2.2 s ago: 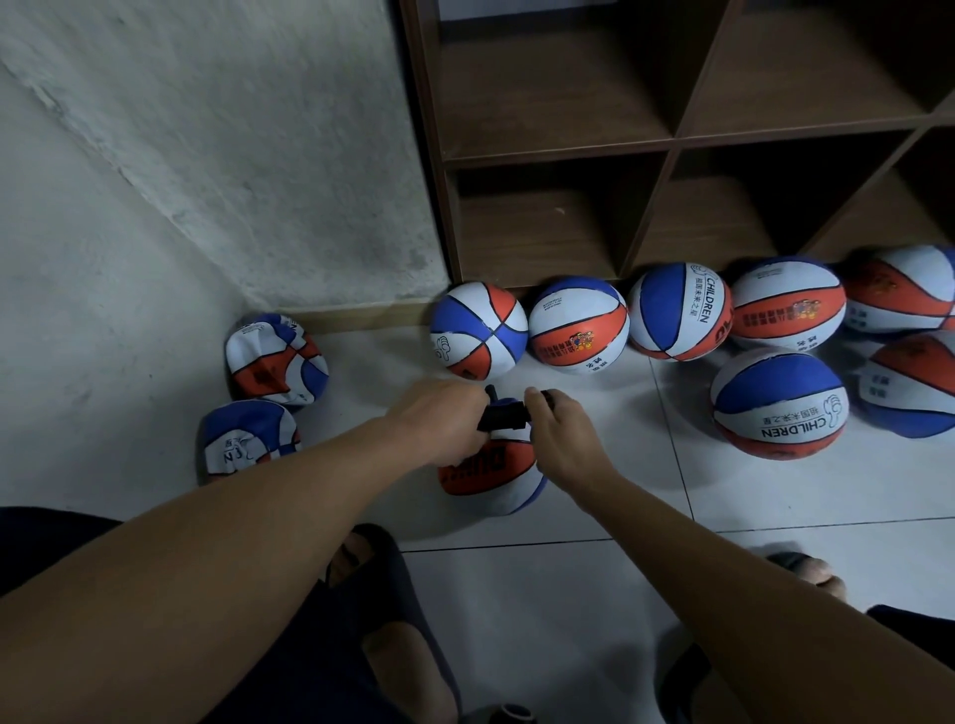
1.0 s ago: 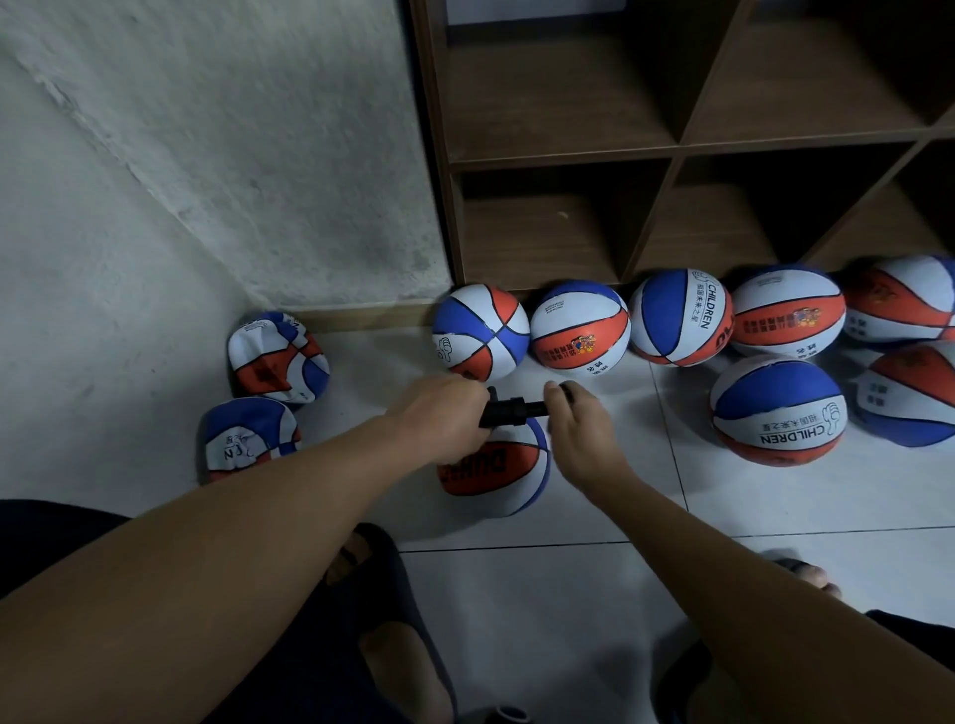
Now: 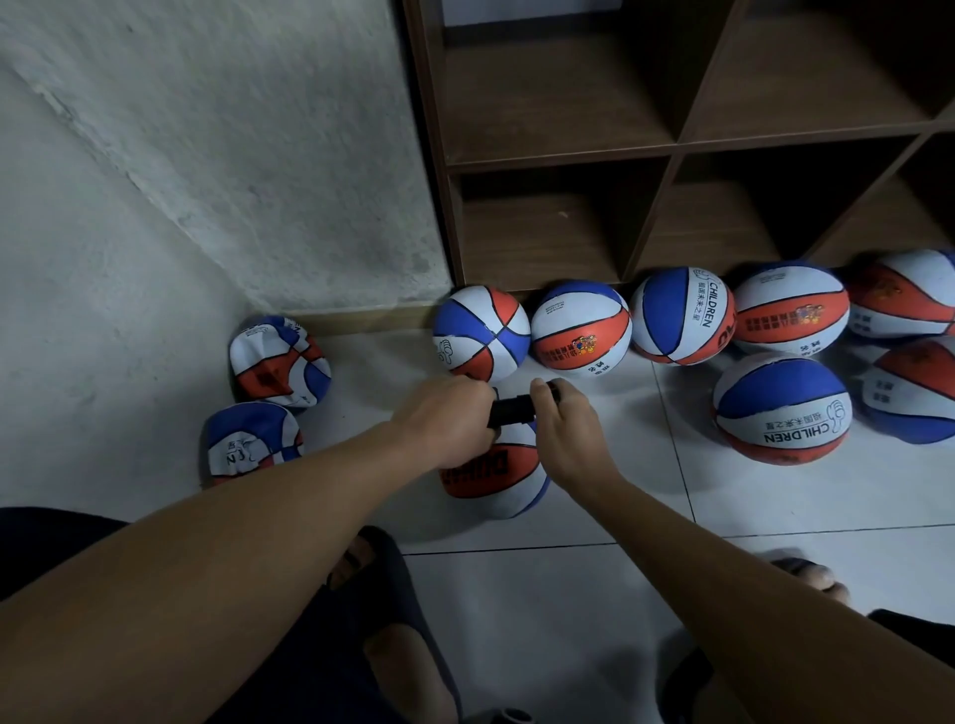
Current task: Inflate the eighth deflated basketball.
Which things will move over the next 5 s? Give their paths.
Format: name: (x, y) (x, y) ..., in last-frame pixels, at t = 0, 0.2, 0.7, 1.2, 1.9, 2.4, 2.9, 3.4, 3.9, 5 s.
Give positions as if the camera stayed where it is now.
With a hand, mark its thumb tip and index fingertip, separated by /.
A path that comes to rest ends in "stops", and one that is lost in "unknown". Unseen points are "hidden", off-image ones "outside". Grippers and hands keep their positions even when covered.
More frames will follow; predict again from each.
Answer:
black hand pump: (498, 412) (493, 406) (493, 400) (492, 417) (493, 420) (495, 425) (480, 411) (494, 424) (489, 423) (484, 427)
left hand: (494, 420)/(482, 421) (489, 416)/(476, 417) (477, 413)/(466, 412) (485, 426)/(471, 428) (478, 431)/(465, 432) (479, 435)/(471, 433) (468, 425)/(450, 430) (477, 432)/(469, 431) (475, 436)/(462, 433) (469, 437)/(458, 433)
right hand: (539, 379)/(532, 409) (553, 369)/(546, 396) (587, 361)/(579, 383) (531, 384)/(524, 413) (572, 382)/(567, 409) (534, 392)/(525, 419) (605, 379)/(601, 394) (535, 397)/(527, 423) (557, 394)/(553, 422) (554, 399)/(547, 428)

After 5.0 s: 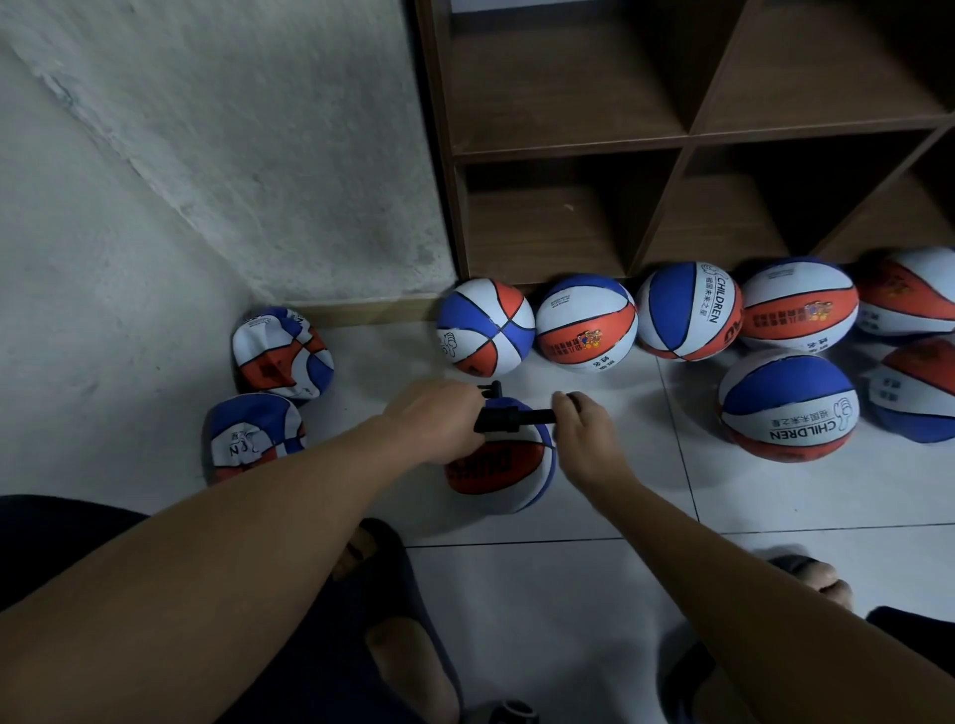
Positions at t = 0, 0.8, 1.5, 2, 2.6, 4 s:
right hand: (558, 394)/(551, 423) (558, 397)/(545, 418) (614, 391)/(605, 409) (552, 401)/(537, 424) (601, 397)/(593, 419) (615, 394)/(604, 406)

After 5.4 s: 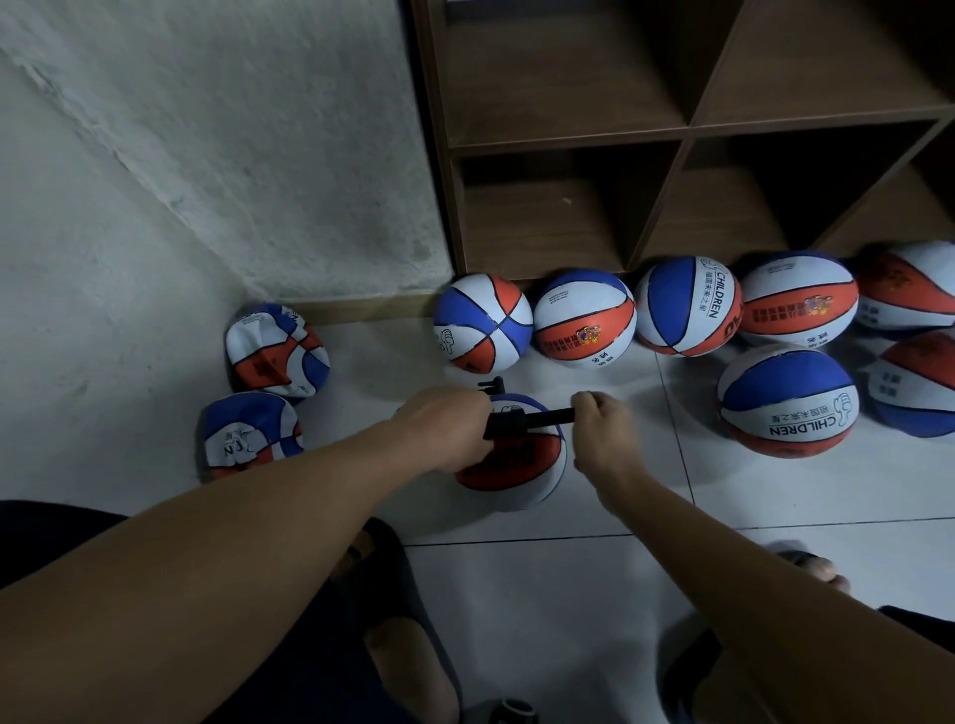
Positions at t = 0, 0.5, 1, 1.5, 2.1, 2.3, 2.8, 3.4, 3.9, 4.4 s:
right hand: (579, 398)/(567, 419) (536, 393)/(526, 416) (611, 383)/(600, 398) (542, 404)/(523, 409) (614, 388)/(607, 405) (578, 396)/(570, 417) (545, 390)/(532, 405) (595, 388)/(588, 407) (549, 395)/(534, 405) (617, 390)/(610, 407)

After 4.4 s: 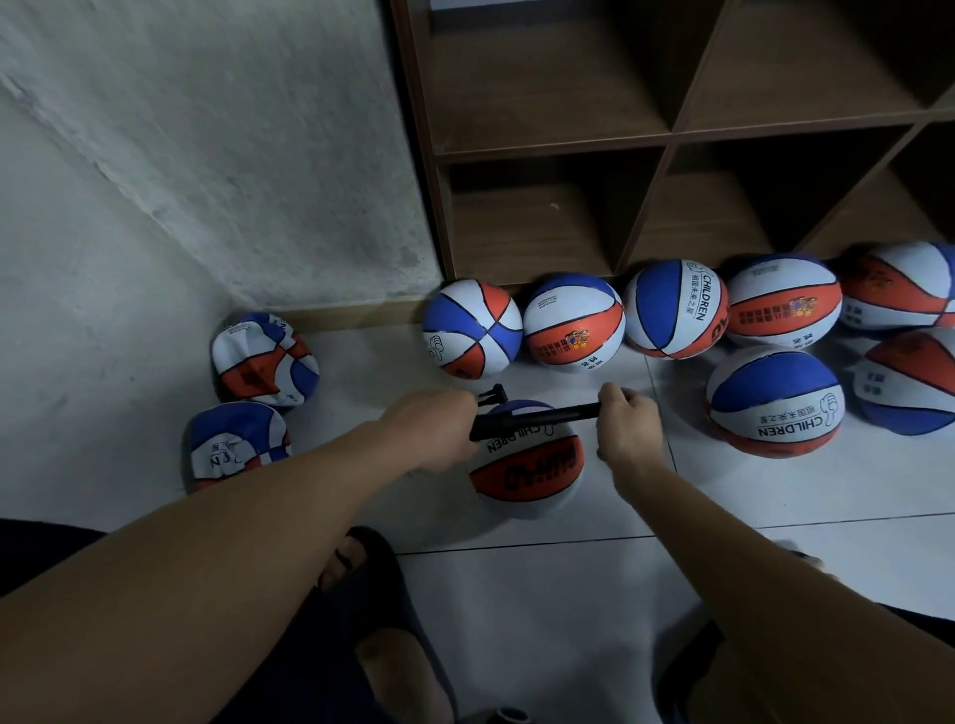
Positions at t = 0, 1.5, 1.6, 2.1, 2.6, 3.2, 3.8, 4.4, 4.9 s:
black hand pump: (486, 427) (497, 430) (494, 431) (480, 417) (490, 427) (479, 417) (485, 422) (460, 408) (523, 426)
red, white and blue basketball: (527, 460) (527, 460) (527, 460) (527, 460) (527, 460) (527, 460) (527, 460) (541, 481) (561, 537)
left hand: (467, 438)/(454, 437) (475, 439)/(463, 437) (479, 440)/(465, 438) (465, 431)/(450, 436) (477, 440)/(463, 440) (470, 434)/(453, 437) (473, 440)/(459, 441) (458, 429)/(437, 440) (552, 434)/(528, 459)
right hand: (605, 395)/(599, 412) (540, 405)/(521, 416) (535, 405)/(519, 415) (607, 371)/(603, 392) (544, 404)/(532, 418) (600, 364)/(600, 384) (523, 394)/(517, 415) (512, 440)/(550, 413) (522, 532)/(554, 446)

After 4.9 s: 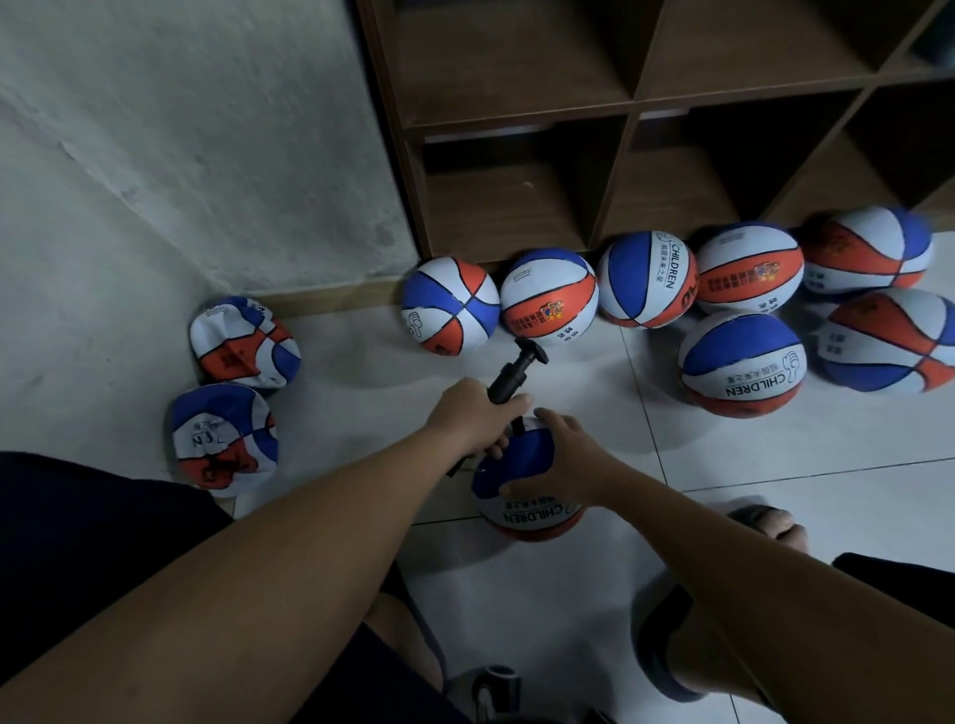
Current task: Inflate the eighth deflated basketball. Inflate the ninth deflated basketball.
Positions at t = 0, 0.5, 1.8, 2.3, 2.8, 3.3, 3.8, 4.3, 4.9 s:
black hand pump: (500, 393) (497, 374) (94, 256) (81, 251) (58, 232) (130, 138) (347, 198) (412, 218) (440, 234)
red, white and blue basketball: (530, 481) (522, 483) (331, 318) stops
crumpled red, white and blue basketball: (245, 345) (245, 345) (245, 345) (239, 346) (203, 307) (287, 296) (404, 332) (450, 342) (469, 334)
left hand: (527, 398)/(506, 424) (504, 390)/(489, 392) (129, 271)/(113, 291) (118, 262)/(106, 282) (99, 241)/(92, 262) (169, 145)/(167, 176) (385, 200)/(364, 233) (442, 227)/(428, 244) (472, 248)/(456, 252)
right hand: (501, 492)/(532, 413) (494, 500)/(517, 416) (259, 315)/(279, 273) (255, 325)/(229, 286) (218, 288)/(200, 267) (276, 253)/(309, 221) (403, 311)/(435, 253) (439, 305)/(447, 284) (449, 299)/(456, 281)

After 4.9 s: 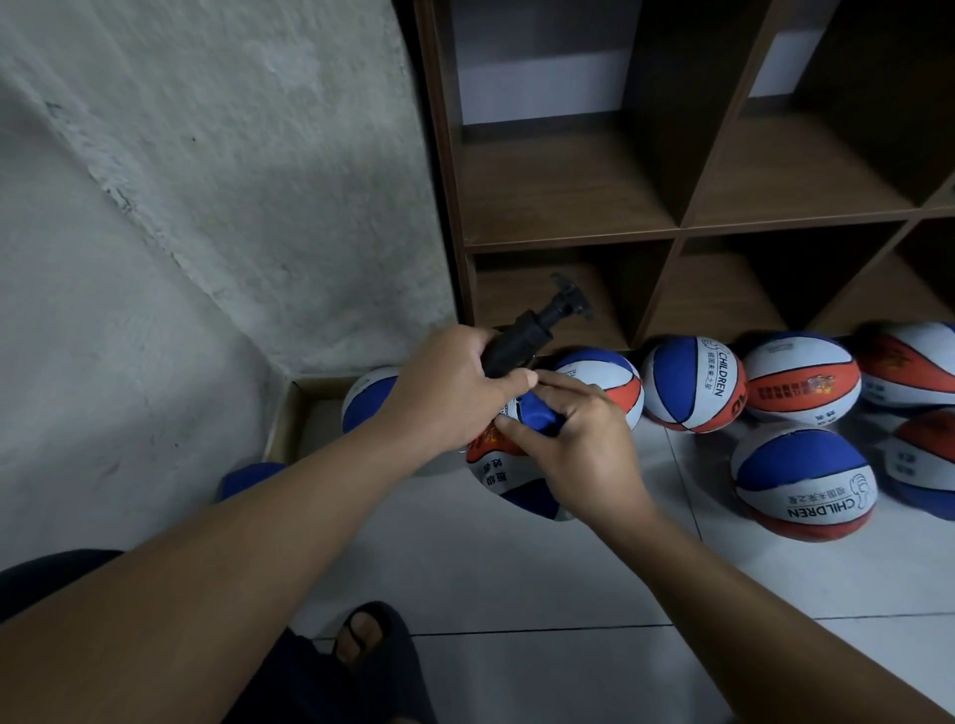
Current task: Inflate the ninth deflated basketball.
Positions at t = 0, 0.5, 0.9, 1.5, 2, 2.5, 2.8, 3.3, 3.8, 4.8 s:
black hand pump: (501, 355) (511, 367) (478, 375) (497, 486) (495, 506) (473, 496) (488, 497) (476, 491) (489, 494) (485, 490)
crumpled red, white and blue basketball: (524, 451) (530, 451) (534, 509) (523, 554) stops
left hand: (532, 370)/(516, 372) (538, 373)/(523, 380) (514, 386)/(476, 416) (507, 513)/(485, 514) (504, 525)/(477, 527) (479, 513)/(449, 511) (494, 507)/(466, 506) (472, 505)/(452, 504) (491, 503)/(465, 506) (485, 498)/(462, 501)
right hand: (506, 415)/(512, 394) (512, 406)/(516, 403) (505, 479)/(527, 449) (552, 497)/(546, 497) (531, 472)/(535, 497) (586, 450)/(577, 482) (535, 455)/(523, 485) (605, 452)/(601, 470) (537, 466)/(529, 486) (548, 454)/(541, 482)

